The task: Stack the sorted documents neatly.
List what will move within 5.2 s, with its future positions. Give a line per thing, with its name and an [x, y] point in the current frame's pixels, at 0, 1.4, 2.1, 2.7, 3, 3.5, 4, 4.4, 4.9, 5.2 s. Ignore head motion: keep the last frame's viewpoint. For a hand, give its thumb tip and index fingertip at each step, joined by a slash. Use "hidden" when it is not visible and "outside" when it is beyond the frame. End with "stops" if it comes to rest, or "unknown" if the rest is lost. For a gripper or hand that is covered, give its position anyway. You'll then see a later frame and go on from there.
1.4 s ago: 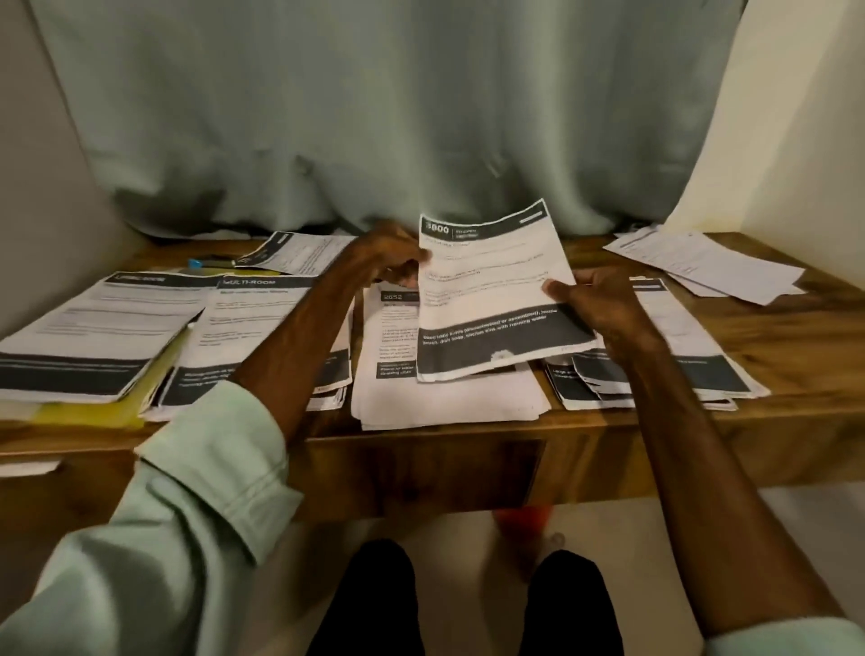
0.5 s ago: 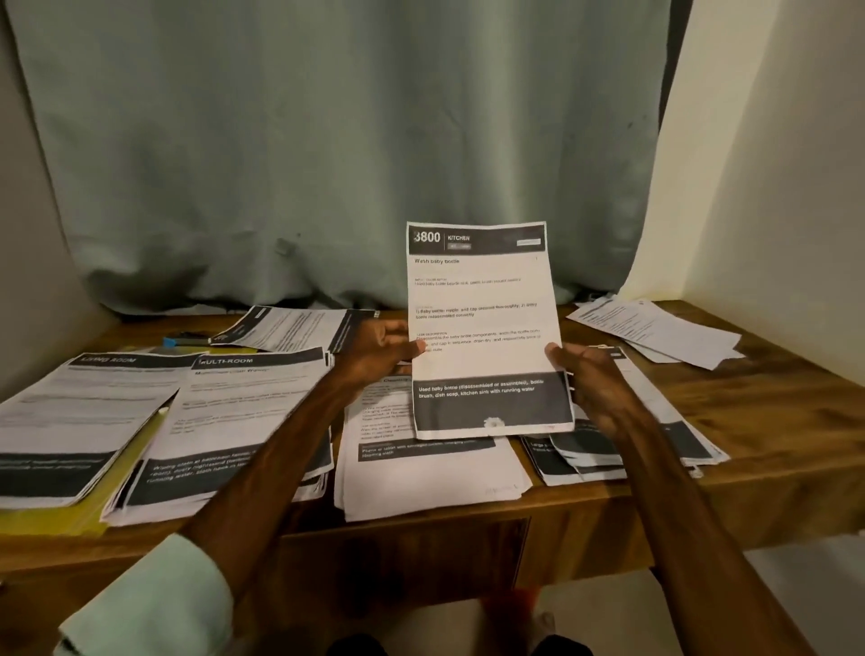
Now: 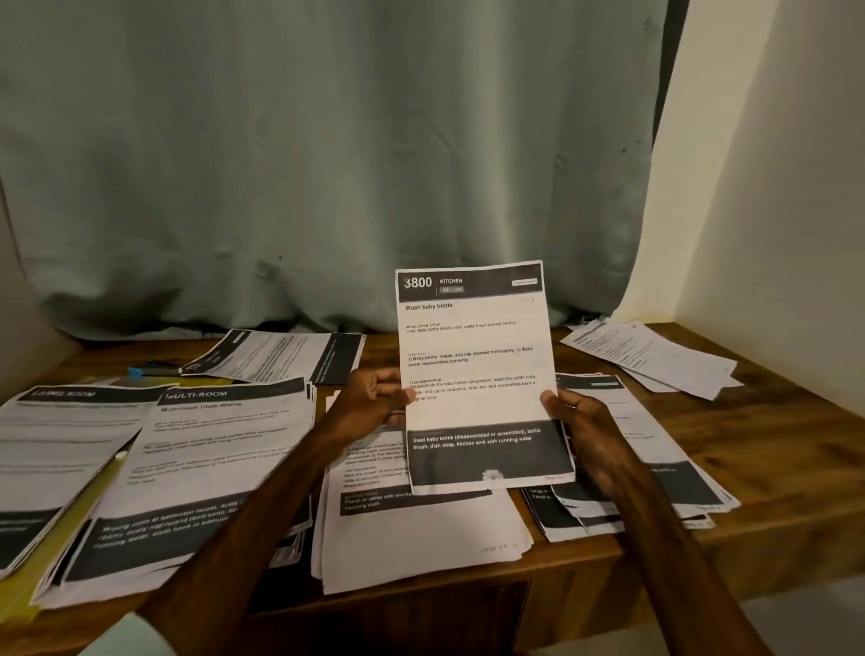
printed document headed 3800 Kitchen: [481, 376] [445, 385] [284, 413] [270, 451] [275, 451] [181, 405] [99, 452] [54, 450] stops
left hand: [416, 394]/[418, 377] [393, 390]/[392, 377] [139, 435]/[147, 438] [106, 477]/[114, 437] [113, 507]/[114, 459] [38, 413]/[38, 410] outside [164, 410]/[163, 397] [420, 413]/[423, 411] [557, 415]/[556, 406]
right hand: [543, 391]/[532, 393] [503, 415]/[500, 406] [281, 442]/[296, 413] [232, 477]/[271, 432] [234, 479]/[275, 435] [136, 433]/[166, 399] [173, 446]/[204, 415] [228, 436]/[234, 417] [450, 409]/[444, 408] [589, 401]/[585, 402]

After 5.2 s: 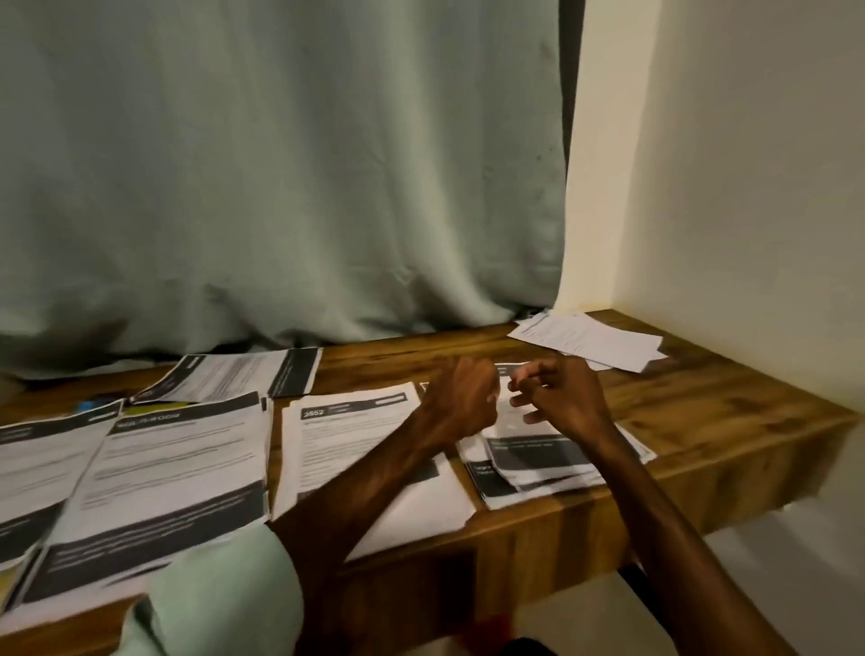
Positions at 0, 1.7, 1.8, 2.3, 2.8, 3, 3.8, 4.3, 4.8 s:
plain white printed pages: [591, 339] [589, 342] [591, 346] [605, 292] [484, 315] [415, 361] [374, 397] [378, 383] [380, 375]
left hand: [494, 395]/[493, 388] [560, 363]/[559, 350] [561, 364]/[560, 351] [549, 357]/[550, 357] [407, 289]/[449, 308] [361, 317]/[373, 320] [327, 364]/[324, 363] [319, 361]/[326, 368] [307, 350]/[318, 360]
right hand: [517, 379]/[515, 381] [618, 347]/[640, 327] [623, 344]/[645, 324] [654, 282]/[661, 293] [541, 314]/[557, 326] [472, 349]/[476, 361] [410, 360]/[412, 364] [423, 345]/[425, 362] [427, 343]/[425, 357]

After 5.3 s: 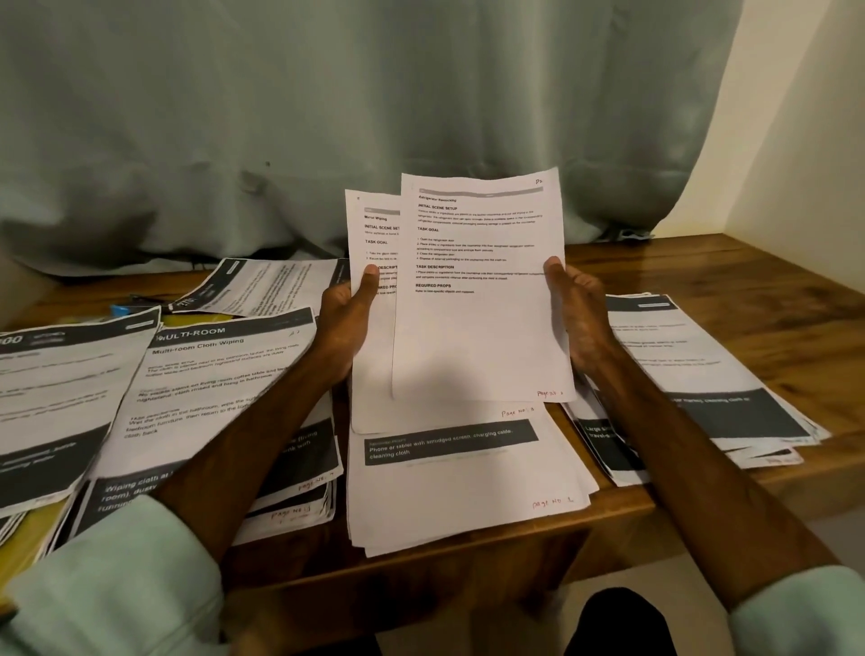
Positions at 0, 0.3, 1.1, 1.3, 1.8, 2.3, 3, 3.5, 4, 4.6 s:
plain white printed pages: [466, 291] [465, 292] [464, 300] [463, 301] [452, 307] [449, 305] [261, 292] [27, 359] [26, 407] outside
stack of Multi-room and Dressing Table documents: [210, 403] [210, 403] [210, 403] [210, 403] [210, 403] [210, 403] [210, 403] [210, 403] [210, 403] [252, 405]
left hand: [373, 267]/[383, 279] [373, 269]/[382, 278] [379, 262]/[393, 268] [380, 261]/[397, 266] [352, 244]/[372, 241] [388, 254]/[399, 256] [189, 262]/[198, 252] outside outside [194, 386]/[181, 373]
right hand: [545, 262]/[535, 276] [548, 261]/[540, 276] [543, 263]/[523, 272] [541, 264]/[523, 272] [527, 273]/[509, 280] [514, 267]/[509, 289] [320, 262]/[318, 263] [189, 338]/[198, 346] [271, 372]/[279, 364] [260, 394]/[284, 340]

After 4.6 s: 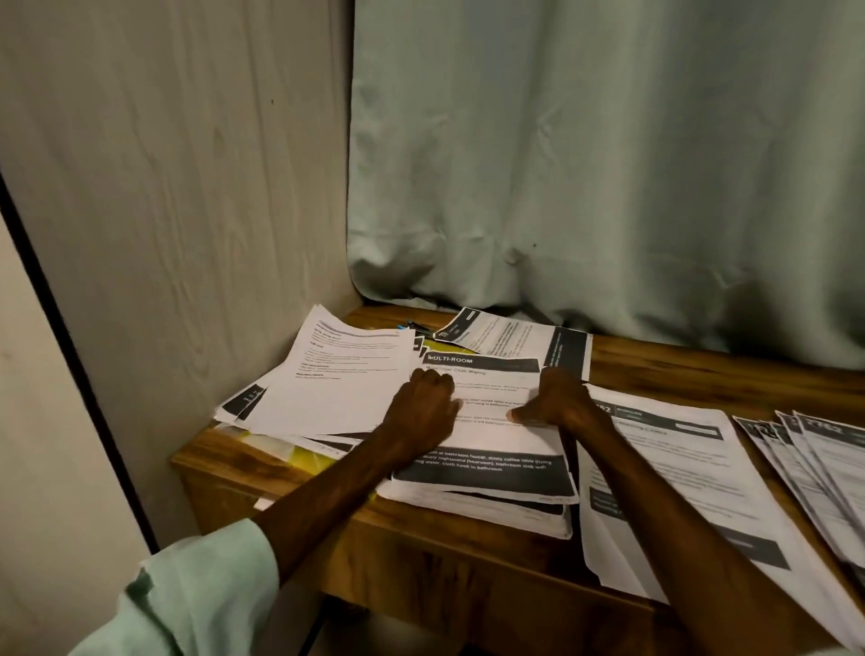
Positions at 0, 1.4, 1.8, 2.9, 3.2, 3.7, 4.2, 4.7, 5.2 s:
stack of Multi-room and Dressing Table documents: [487, 426] [651, 292] [784, 313] [755, 417] [704, 452] [765, 469] [773, 412] [672, 418] [599, 419]
left hand: [459, 397]/[448, 385] [542, 284]/[549, 289] [665, 303]/[669, 310] [648, 345]/[645, 342] [591, 392]/[586, 383] [543, 353]/[540, 348] [509, 331]/[508, 336] [535, 358]/[533, 367] [555, 362]/[552, 357]
right hand: [507, 418]/[526, 382] [691, 309]/[690, 292] [821, 339]/[824, 321] [776, 359]/[764, 346] [728, 395]/[715, 402] [745, 392]/[737, 397] [821, 384]/[808, 392] [722, 364]/[713, 371] [635, 364]/[631, 362]

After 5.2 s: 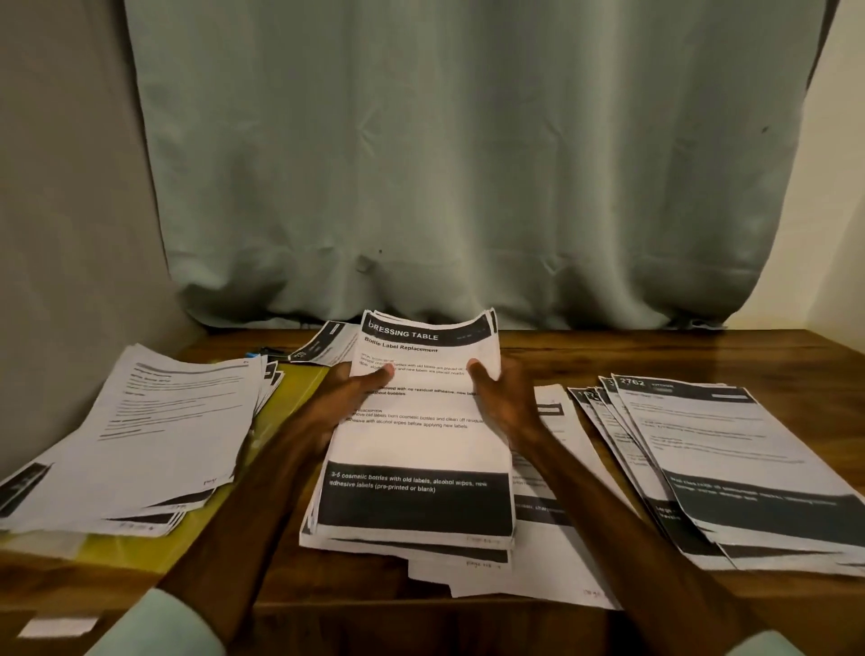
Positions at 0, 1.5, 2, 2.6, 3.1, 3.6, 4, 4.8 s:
stack of Multi-room and Dressing Table documents: [422, 426] [520, 353] [332, 424] [347, 457] [337, 457] stops
stack of documents headed 2652 Screen Cleaning Check: [547, 521] [547, 521] [547, 521] [547, 521] [547, 521] [586, 581] outside [566, 515]
left hand: [397, 370]/[397, 365] [467, 342]/[465, 333] [300, 377]/[290, 365] [315, 425]/[306, 404] [361, 428]/[347, 387] [460, 445]/[459, 438] [423, 442]/[441, 456] [440, 457]/[443, 459]
right hand: [472, 359]/[470, 356] [562, 341]/[568, 317] [463, 397]/[470, 381] [442, 584]/[436, 507] [475, 619]/[454, 521] [480, 571]/[466, 521] [484, 563]/[476, 515] [518, 540]/[496, 518]

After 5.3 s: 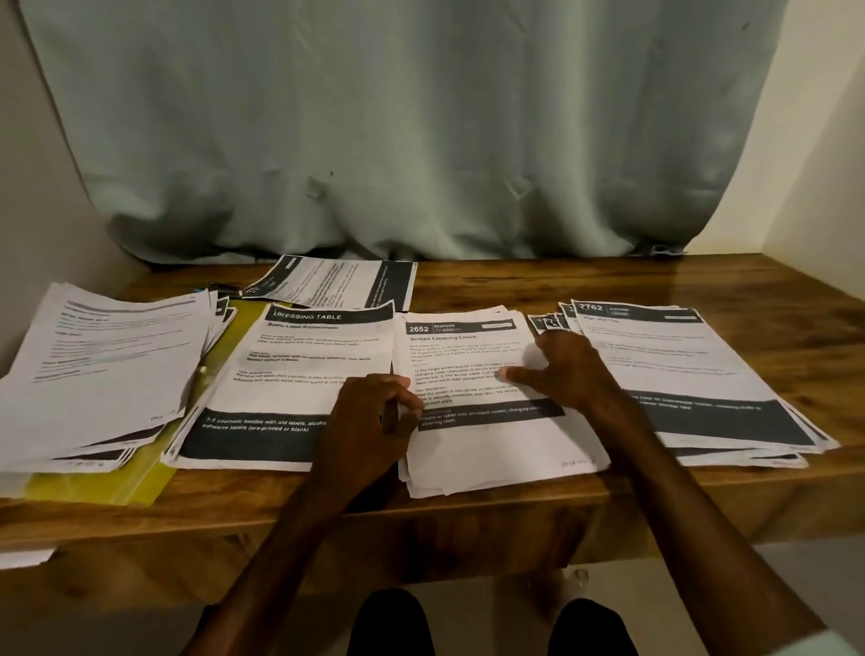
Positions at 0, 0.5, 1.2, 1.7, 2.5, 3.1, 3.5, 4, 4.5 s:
stack of documents headed 2652 Screen Cleaning Check: [489, 399] [484, 393] [495, 389] [548, 258] [565, 242] [555, 249] [542, 256] stops
left hand: [420, 415]/[413, 409] [419, 415]/[408, 409] [426, 408]/[416, 410] [447, 271]/[407, 244] [463, 233]/[456, 230] [440, 95]/[440, 159] [429, 111]/[439, 136] [467, 163]/[441, 151] [458, 272]/[452, 268]
right hand: [499, 374]/[535, 352] [491, 362]/[525, 328] [503, 364]/[505, 340] [574, 272]/[586, 245] [577, 263]/[581, 253] [627, 143]/[609, 163] [636, 103]/[605, 165] [628, 94]/[610, 97] [543, 301]/[552, 285]

